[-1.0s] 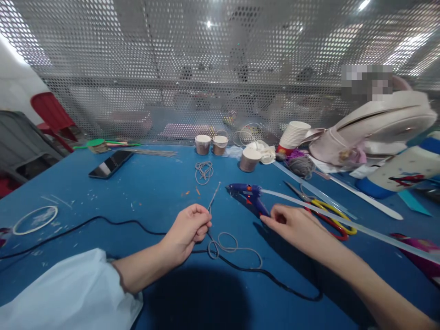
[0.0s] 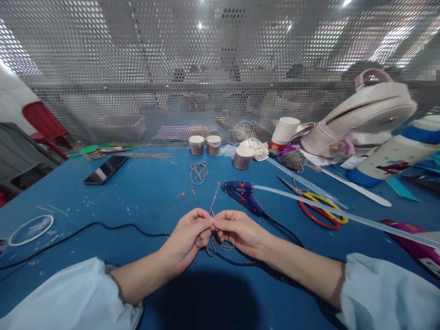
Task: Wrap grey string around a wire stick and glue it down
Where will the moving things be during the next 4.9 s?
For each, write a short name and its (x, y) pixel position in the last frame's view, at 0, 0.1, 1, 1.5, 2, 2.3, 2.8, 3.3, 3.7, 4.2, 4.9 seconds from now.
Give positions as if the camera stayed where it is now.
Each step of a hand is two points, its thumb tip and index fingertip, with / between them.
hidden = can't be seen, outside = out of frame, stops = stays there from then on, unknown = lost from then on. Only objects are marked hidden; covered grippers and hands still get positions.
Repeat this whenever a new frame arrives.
string-wrapped wire stick: (214, 200) (216, 200) (219, 202) (219, 203) (219, 203) (217, 203) (218, 202) (210, 197) (205, 195) (202, 198) (208, 198)
length of grey string: (217, 242) (218, 242) (212, 244) (212, 244) (211, 246) (212, 246) (212, 248) (220, 251) (220, 255) (219, 255) (227, 253)
left hand: (216, 217)/(207, 220) (216, 217)/(208, 221) (213, 217)/(212, 221) (216, 218)/(207, 225) (214, 218)/(205, 225) (213, 219)/(211, 225) (214, 220)/(208, 227) (210, 219)/(205, 223) (205, 219)/(204, 220) (200, 217)/(201, 217) (205, 219)/(201, 224)
right hand: (213, 223)/(217, 225) (214, 222)/(217, 225) (216, 223)/(220, 227) (215, 224)/(220, 228) (216, 224)/(220, 228) (215, 225)/(219, 229) (215, 225)/(218, 228) (214, 230)/(219, 234) (209, 232)/(216, 238) (221, 249)/(223, 245) (236, 194)/(235, 191)

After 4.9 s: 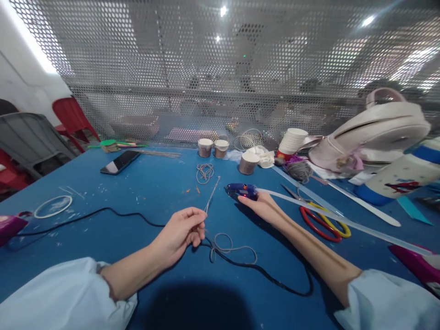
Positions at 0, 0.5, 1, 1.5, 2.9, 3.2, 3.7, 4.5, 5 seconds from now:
blue hot glue gun: (246, 192) (254, 208) (252, 214) (252, 212) (247, 214) (248, 216) (245, 217) (241, 220) (249, 217)
string-wrapped wire stick: (212, 195) (212, 196) (210, 195) (209, 196) (230, 204) (231, 203) (222, 198) (219, 196) (213, 194)
length of grey string: (225, 247) (222, 245) (222, 245) (222, 245) (225, 246) (223, 248) (216, 248) (212, 252) (217, 248)
left hand: (208, 215)/(204, 218) (210, 216)/(201, 217) (211, 216)/(202, 219) (211, 216)/(203, 223) (221, 220)/(220, 230) (221, 221)/(222, 232) (219, 217)/(209, 222) (215, 215)/(214, 220) (210, 211)/(207, 215)
right hand: (239, 196)/(238, 194) (244, 214)/(252, 236) (241, 220)/(252, 239) (240, 218)/(249, 240) (227, 221)/(225, 212) (225, 224)/(225, 220) (224, 224)/(229, 221) (220, 230)/(226, 226) (234, 233)/(233, 226)

